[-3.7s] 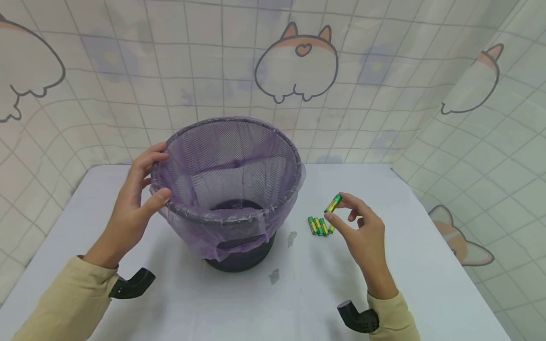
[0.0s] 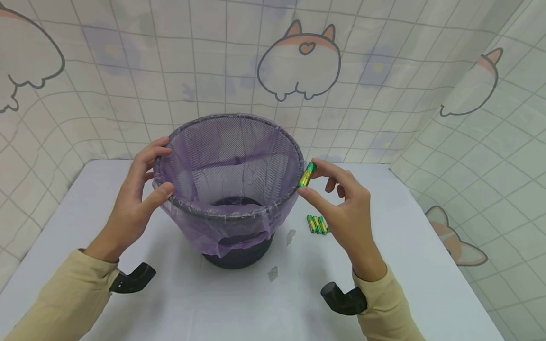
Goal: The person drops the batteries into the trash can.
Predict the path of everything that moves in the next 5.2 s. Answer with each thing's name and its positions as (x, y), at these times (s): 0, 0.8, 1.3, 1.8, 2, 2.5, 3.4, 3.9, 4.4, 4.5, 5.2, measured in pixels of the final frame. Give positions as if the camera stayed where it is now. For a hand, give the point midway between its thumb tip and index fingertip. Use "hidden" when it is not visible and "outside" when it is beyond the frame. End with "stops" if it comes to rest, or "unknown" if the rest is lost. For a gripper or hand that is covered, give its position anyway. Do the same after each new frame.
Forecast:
green and yellow battery: (306, 175) (299, 172) (277, 196) hidden hidden hidden hidden hidden hidden hidden hidden
right hand: (305, 177) (297, 174) (296, 174) (307, 175) (310, 175) (317, 180) (331, 191) (339, 201) (340, 209) (341, 209) (333, 214)

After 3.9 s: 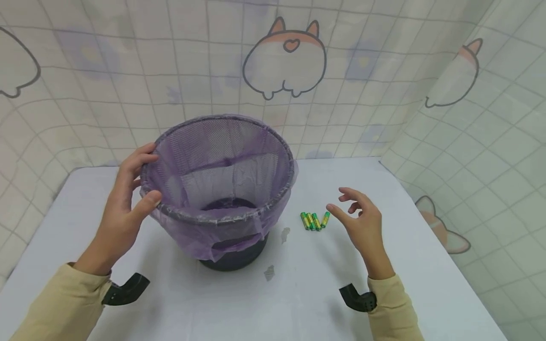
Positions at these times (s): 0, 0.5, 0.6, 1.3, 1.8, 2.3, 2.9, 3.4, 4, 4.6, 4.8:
right hand: (331, 197) (333, 204) (333, 205) (325, 210) (325, 214) (323, 216) (322, 217) (320, 218) (319, 220) stops

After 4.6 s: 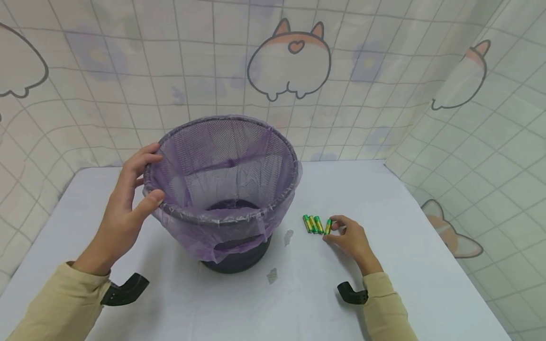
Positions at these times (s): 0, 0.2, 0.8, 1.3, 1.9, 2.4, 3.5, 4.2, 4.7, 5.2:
green and yellow battery: (328, 226) (328, 227) (328, 224) (328, 223) (328, 221) (328, 218) (327, 212) (326, 209) (327, 207) (325, 203)
right hand: (325, 226) (325, 226) (325, 224) (325, 222) (325, 219) (325, 217) (324, 212) (323, 208) stops

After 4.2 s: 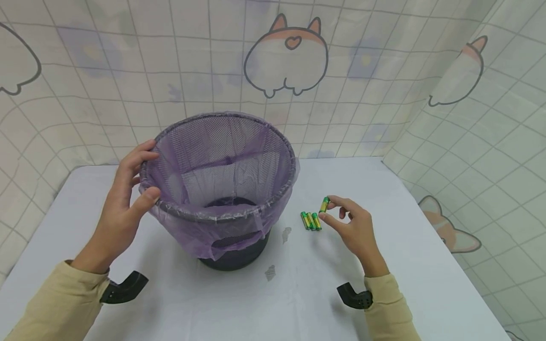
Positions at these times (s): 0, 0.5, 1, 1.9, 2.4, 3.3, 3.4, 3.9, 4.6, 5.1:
green and yellow battery: (324, 206) (325, 204) (323, 200) (317, 188) (313, 179) (297, 164) (295, 165) (278, 179) hidden hidden
right hand: (321, 205) (321, 205) (319, 202) (314, 191) (310, 182) (295, 168) (293, 168) (290, 167) (309, 179) (318, 193)

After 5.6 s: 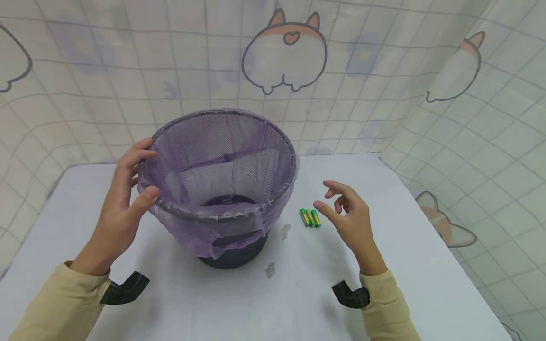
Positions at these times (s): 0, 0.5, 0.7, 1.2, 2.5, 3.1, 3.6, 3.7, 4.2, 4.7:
green and yellow battery: (304, 217) (304, 217) (304, 217) (304, 217) (304, 217) (304, 217) (304, 217) (304, 218) (304, 222) (306, 231)
right hand: (317, 194) (315, 196) (315, 197) (315, 199) (315, 208) (312, 214) (309, 216) (308, 216) (307, 218) (305, 223)

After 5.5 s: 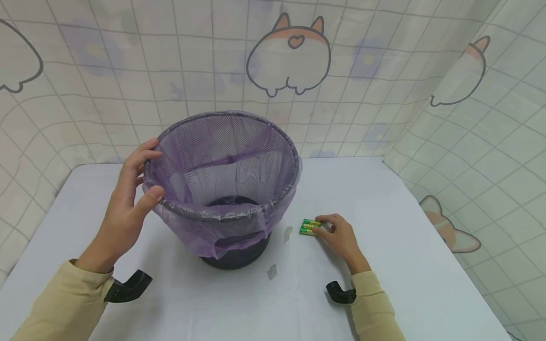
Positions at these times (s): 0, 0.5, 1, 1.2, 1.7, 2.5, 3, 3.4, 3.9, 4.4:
green and yellow battery: (312, 223) (312, 223) (311, 223) (310, 222) (312, 221) (317, 211) (326, 202) (330, 195) (326, 185) (316, 175)
right hand: (313, 223) (312, 224) (313, 223) (313, 222) (314, 220) (320, 211) (330, 204) (335, 197) (332, 188) (321, 177)

